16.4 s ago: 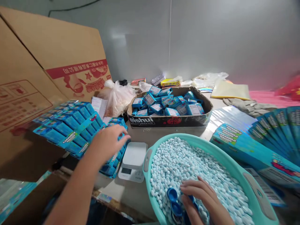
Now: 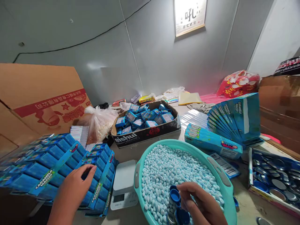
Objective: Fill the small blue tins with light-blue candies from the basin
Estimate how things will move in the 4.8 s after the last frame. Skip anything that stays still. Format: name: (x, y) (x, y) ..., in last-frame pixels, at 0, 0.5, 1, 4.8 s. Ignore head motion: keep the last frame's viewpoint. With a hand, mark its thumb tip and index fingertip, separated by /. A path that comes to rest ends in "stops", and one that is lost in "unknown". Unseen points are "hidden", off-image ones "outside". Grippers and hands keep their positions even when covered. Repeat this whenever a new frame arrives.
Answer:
round blue tin lid: (86, 173) (94, 157) hidden hidden
left hand: (95, 167)/(95, 169) (101, 155)/(97, 155) (108, 150)/(100, 143) (175, 218)/(183, 222)

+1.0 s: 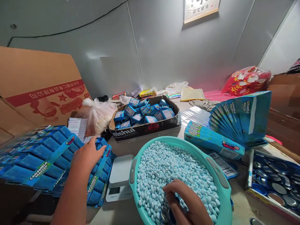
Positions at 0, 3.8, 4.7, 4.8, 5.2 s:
left hand: (104, 144)/(96, 137) (168, 217)/(176, 222) (156, 203)/(162, 202) (158, 198)/(163, 193) (168, 190)/(174, 192)
right hand: (173, 198)/(164, 192) (298, 176)/(296, 167) (182, 211)/(181, 213) (186, 206)/(186, 204) (194, 219)/(191, 207)

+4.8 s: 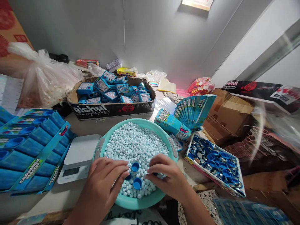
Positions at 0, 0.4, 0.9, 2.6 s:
left hand: (124, 173)/(130, 168) (134, 165)/(139, 166) (134, 165)/(140, 159) unknown
right hand: (148, 176)/(148, 174) (152, 184)/(153, 175) (142, 189)/(134, 189) (184, 174)/(185, 174)

